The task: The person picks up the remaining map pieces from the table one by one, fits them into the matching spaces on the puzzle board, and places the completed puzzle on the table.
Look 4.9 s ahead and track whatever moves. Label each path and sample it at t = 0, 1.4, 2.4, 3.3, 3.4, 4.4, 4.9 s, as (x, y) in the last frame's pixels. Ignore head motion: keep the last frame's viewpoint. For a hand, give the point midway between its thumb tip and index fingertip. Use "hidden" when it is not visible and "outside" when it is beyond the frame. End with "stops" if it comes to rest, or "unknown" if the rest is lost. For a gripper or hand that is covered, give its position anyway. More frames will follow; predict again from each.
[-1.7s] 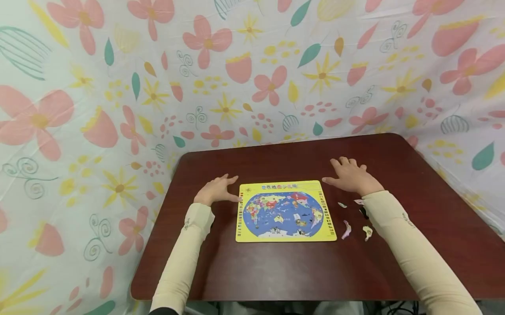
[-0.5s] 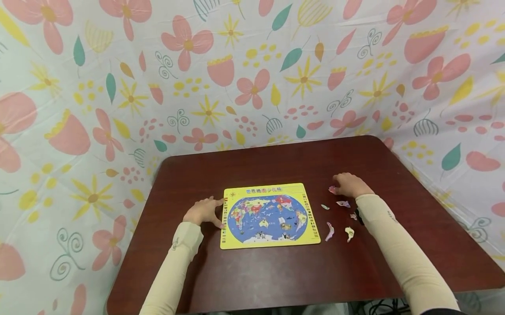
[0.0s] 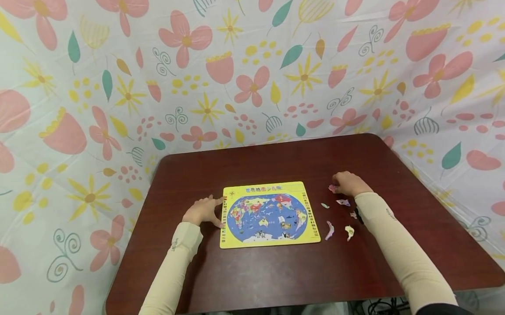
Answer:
red map puzzle piece: (332, 188) (300, 186) (279, 197) (279, 197) (279, 197) hidden hidden
right hand: (342, 189) (309, 189) (288, 201) (288, 198) (287, 198) (319, 196) (329, 204)

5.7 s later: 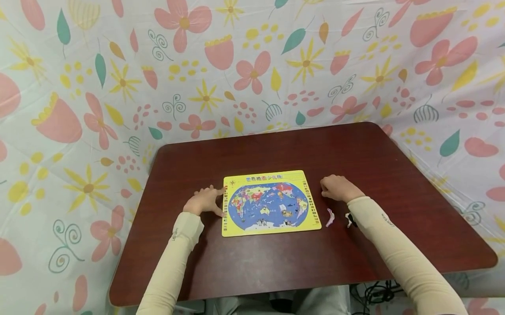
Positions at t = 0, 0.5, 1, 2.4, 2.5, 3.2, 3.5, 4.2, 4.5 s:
small green map puzzle piece: (323, 192) (313, 188) (300, 187) (285, 191) (285, 191) hidden hidden hidden hidden
right hand: (331, 193) (322, 189) (307, 190) (296, 192) (297, 191) (323, 185) (333, 185) (351, 191) (352, 193)

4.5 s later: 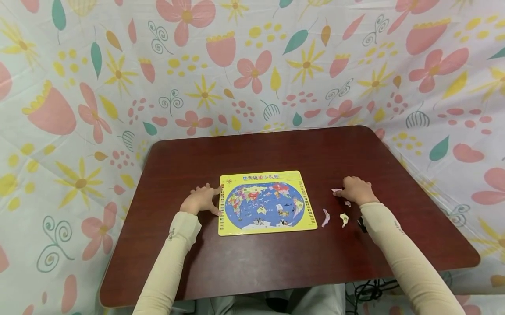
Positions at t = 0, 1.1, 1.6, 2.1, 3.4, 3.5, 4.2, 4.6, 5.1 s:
wide lilac map puzzle piece: (337, 191) (335, 190) (333, 189) (332, 190) (328, 193) (327, 193) (314, 190) (304, 186) (286, 187)
right hand: (347, 194) (346, 192) (343, 190) (342, 192) (339, 197) (338, 196) (325, 192) (313, 190) (296, 190)

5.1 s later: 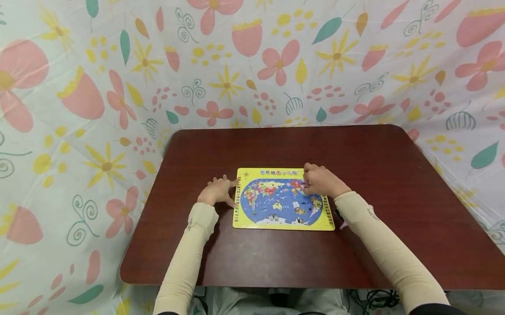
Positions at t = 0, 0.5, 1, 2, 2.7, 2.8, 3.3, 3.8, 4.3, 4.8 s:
long curved pink map puzzle piece: (343, 225) (343, 225) (343, 225) (343, 225) (343, 225) (343, 225) (343, 225) (347, 220) (348, 219) (341, 212)
right hand: (315, 190) (311, 192) (311, 190) (313, 192) (328, 193) (331, 195) (347, 212) (350, 220) (351, 222) (345, 215)

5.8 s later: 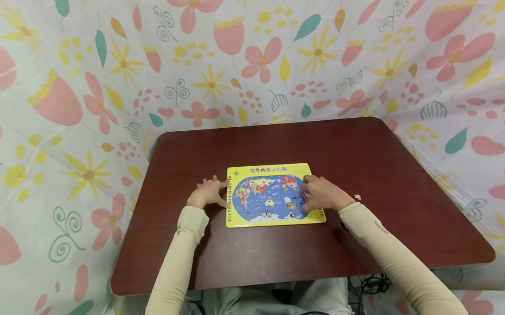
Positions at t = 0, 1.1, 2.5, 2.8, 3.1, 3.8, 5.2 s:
yellow map puzzle piece: hidden hidden (355, 211) (355, 211) (352, 209) (325, 197) (311, 198)
right hand: (309, 205) (312, 203) (362, 216) (362, 216) (361, 214) (333, 202) (317, 202)

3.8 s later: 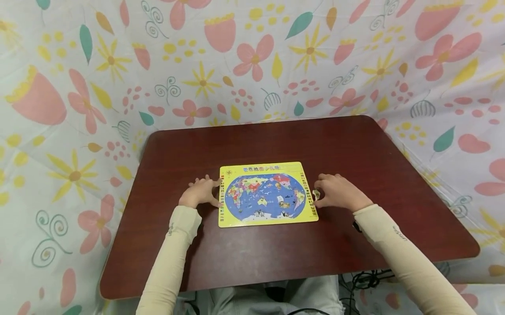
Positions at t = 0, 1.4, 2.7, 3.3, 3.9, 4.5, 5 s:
yellow map puzzle piece: (316, 195) (303, 197) stops
tiny pink map puzzle piece: (349, 195) (349, 195) (348, 193) (351, 193) (347, 192) (324, 187) (308, 185)
right hand: (324, 200) (309, 200) (350, 194) (356, 197) (352, 194) (331, 188) (315, 187)

